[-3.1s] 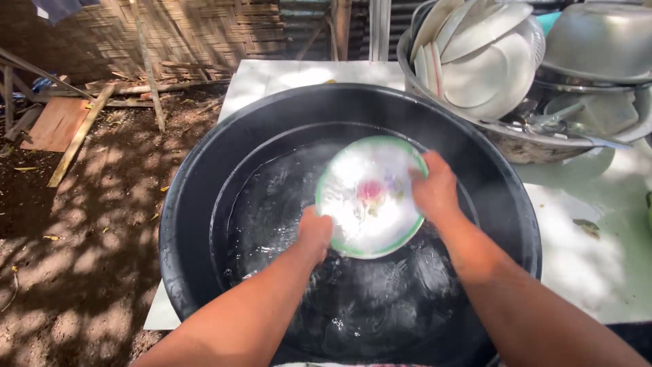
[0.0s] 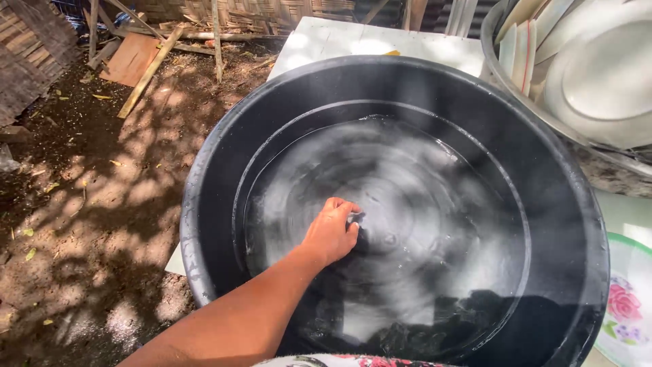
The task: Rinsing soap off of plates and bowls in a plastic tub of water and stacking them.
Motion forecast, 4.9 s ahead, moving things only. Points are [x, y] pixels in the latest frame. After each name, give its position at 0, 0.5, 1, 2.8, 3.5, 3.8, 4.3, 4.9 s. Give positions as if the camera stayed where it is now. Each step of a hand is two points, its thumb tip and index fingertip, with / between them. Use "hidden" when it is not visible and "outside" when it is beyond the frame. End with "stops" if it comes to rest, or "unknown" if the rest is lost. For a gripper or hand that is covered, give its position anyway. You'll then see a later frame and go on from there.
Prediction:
stack of cream brown-rimmed bowls: [606, 76] [569, 58] [376, 178] [313, 141] stops
cream bowl with blue and green flowers: hidden hidden [615, 98] [603, 81] [465, 112] [409, 187] [408, 244] [408, 244]
stack of white bowls with red leaf pattern: [565, 22] [565, 22] [565, 22] [565, 22] [565, 22] [565, 22] [565, 22] outside
left hand: [353, 227]/[356, 213] [363, 220]/[361, 205] [332, 172]/[348, 183] [354, 210]/[361, 216] [360, 191]/[366, 195] [362, 167]/[371, 180] [467, 133]/[457, 83] [519, 78]/[500, 55]

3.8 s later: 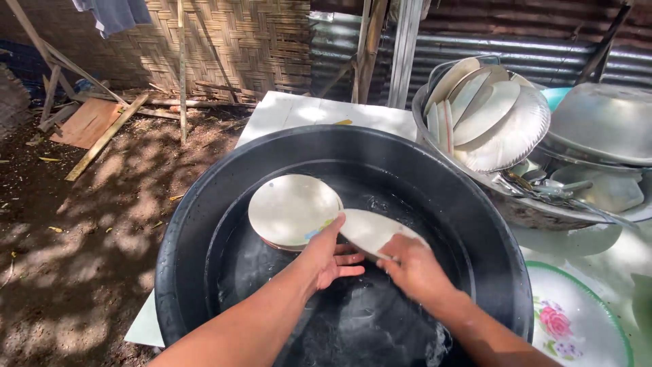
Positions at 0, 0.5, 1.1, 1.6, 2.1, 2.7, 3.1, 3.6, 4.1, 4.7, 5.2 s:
cream bowl with blue and green flowers: [379, 236] [383, 291] [383, 291] [383, 291] [383, 291] [383, 291] [383, 291] [383, 291] [383, 297] [361, 289] [392, 281]
stack of white bowls with red leaf pattern: [481, 107] [481, 107] [500, 90] [495, 83] [502, 95] [473, 101] [306, 181] [276, 196] [296, 195] stops
stack of small white red-rimmed bowls: [440, 125] [440, 125] [440, 125] [446, 115] [453, 115] [438, 114] [424, 112] [424, 112] [440, 113] [440, 124] [469, 129]
left hand: [338, 220]/[346, 232] [422, 189]/[410, 151] [456, 145]/[440, 127] [450, 153]/[455, 141] [462, 155]/[451, 132] [410, 90]/[422, 124] [288, 152]/[309, 169] [257, 205]/[242, 202] [395, 307]/[388, 248] [357, 313]/[339, 254] [431, 200]/[405, 183]
right hand: [381, 257]/[382, 249] [472, 134]/[477, 132] [463, 106]/[477, 102] [461, 103]/[466, 101] [493, 98]/[494, 100] [486, 99]/[485, 98] [329, 206]/[328, 201] [293, 230]/[285, 216] [434, 125]/[468, 107] [425, 136]/[446, 125] [468, 139]/[488, 129]

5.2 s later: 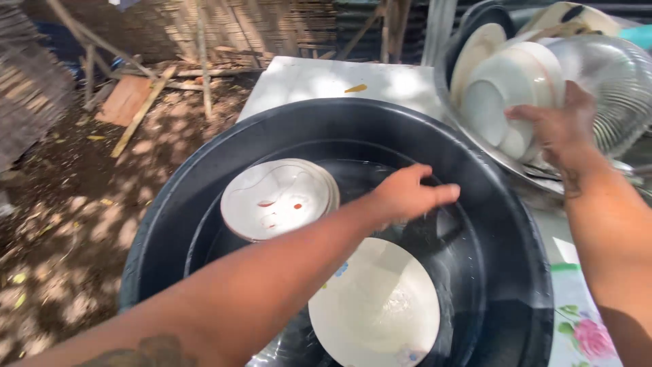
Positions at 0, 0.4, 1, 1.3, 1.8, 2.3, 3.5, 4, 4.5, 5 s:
cream bowl with blue and green flowers: [373, 304] [373, 304] [373, 304] [373, 304] [373, 304] [373, 304] [373, 304] [373, 304] [439, 240] [406, 262]
stack of small white red-rimmed bowls: [511, 97] [520, 110] [396, 178] [294, 203] [284, 186] [294, 172] stops
clear ribbed glass plate: [606, 94] [606, 94] [606, 94] [606, 94] [606, 94] [566, 101] [615, 10] stops
plain white plate: hidden hidden hidden hidden hidden hidden [569, 43] [580, 35] [628, 44] [293, 151]
lime green plastic plate: hidden [523, 88] [523, 88] [523, 88] [523, 88] [523, 88] [540, 82] [561, 45] [651, 26] [299, 165]
white plate with blue scalloped rim: hidden [498, 84] [498, 84] [498, 84] [498, 84] [498, 84] [498, 84] [528, 67] [590, 59] [286, 189]
left hand: [451, 196]/[422, 170] [513, 40]/[506, 78] [356, 181]/[374, 171] [252, 214]/[258, 191] [252, 199]/[212, 188] [324, 162]/[284, 129] [504, 173]/[479, 129] [474, 172]/[449, 135] [435, 198]/[424, 181] [368, 295]/[361, 268]
right hand: [508, 112]/[539, 96] [529, 151]/[550, 117] [415, 234]/[403, 200] [309, 258]/[290, 231] [284, 255]/[278, 197] [536, 133]/[602, 92] [527, 51]/[537, 56] [504, 81]/[541, 81] [570, 66]/[597, 51] [339, 194]/[327, 176]

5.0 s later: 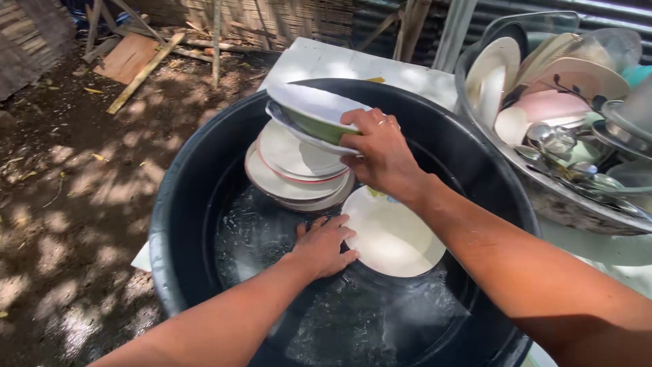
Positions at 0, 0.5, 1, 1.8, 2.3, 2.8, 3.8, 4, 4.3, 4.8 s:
cream bowl with blue and green flowers: [394, 230] [360, 257] [355, 267] [375, 249] [371, 230] [367, 251] [372, 242] [379, 250] [375, 248] [378, 255]
plain white plate: [321, 105] [261, 130] stops
lime green plastic plate: [318, 126] [295, 170] hidden hidden hidden hidden hidden hidden hidden hidden
white plate with blue scalloped rim: [311, 136] [244, 171] stops
left hand: [355, 258]/[351, 235] [309, 245]/[297, 228] [322, 266]/[333, 223] [335, 262]/[335, 222] [340, 260]/[335, 238] [340, 277]/[340, 250] [332, 263]/[332, 247] [333, 279]/[333, 261] [341, 269]/[342, 250] [353, 296]/[354, 268]
right hand: [348, 159]/[341, 139] [351, 211]/[359, 177] [346, 270]/[354, 232] [374, 261]/[383, 247] [367, 251]/[372, 220] [367, 265]/[365, 234] [355, 264]/[353, 232] [373, 262]/[373, 230] [384, 253]/[384, 217] [365, 262]/[366, 228]

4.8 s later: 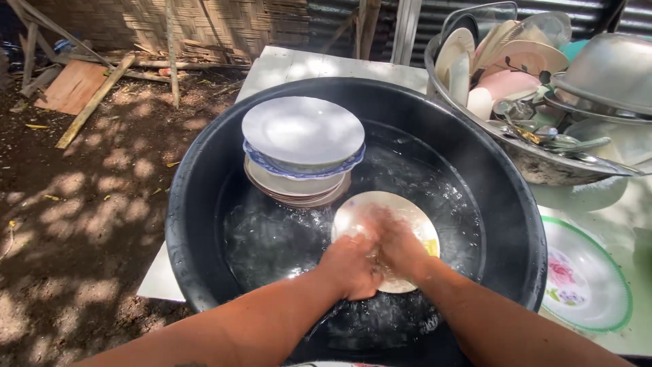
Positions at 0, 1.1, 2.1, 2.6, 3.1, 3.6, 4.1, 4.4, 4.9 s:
cream bowl with blue and green flowers: [385, 241] [382, 234] [376, 231] [371, 232] [378, 233] [382, 237] [379, 232] [392, 225] [383, 232]
left hand: [383, 277]/[374, 253] [361, 257]/[355, 224] [355, 251]/[351, 220] [348, 251]/[344, 221] [359, 256]/[354, 227] [358, 253]/[351, 219] [360, 253]/[355, 219] [378, 265]/[368, 239] [366, 263]/[364, 236]
right hand: [380, 247]/[373, 216] [382, 239]/[384, 206] [370, 251]/[365, 219] [375, 239]/[379, 209] [373, 243]/[373, 210] [377, 245]/[381, 212] [376, 246]/[371, 214] [389, 233]/[389, 206] [386, 256]/[377, 225]

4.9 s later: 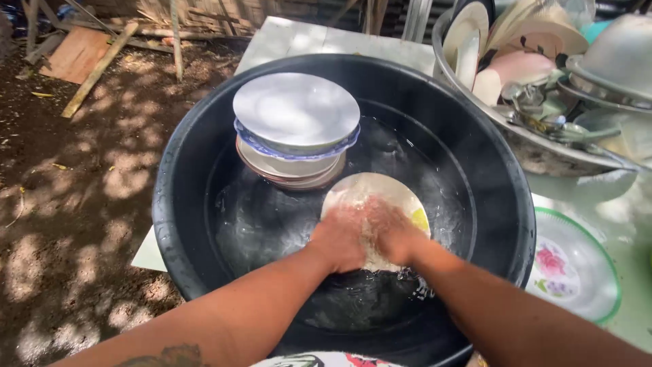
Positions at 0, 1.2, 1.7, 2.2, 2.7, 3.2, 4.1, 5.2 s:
cream bowl with blue and green flowers: [375, 221] [371, 201] [488, 242] [561, 267] [522, 237] stops
plain white plate: [296, 110] [296, 110] [296, 110] [296, 110] [275, 109] [388, 107] [357, 232] [368, 222]
left hand: [356, 251]/[357, 224] [356, 235]/[348, 200] [345, 226]/[343, 203] [369, 212]/[369, 198] [341, 184]/[338, 179] [307, 158]/[323, 172] [352, 240]/[341, 198] [341, 240]/[353, 208]
right hand: [378, 246]/[372, 214] [411, 189]/[419, 184] unknown

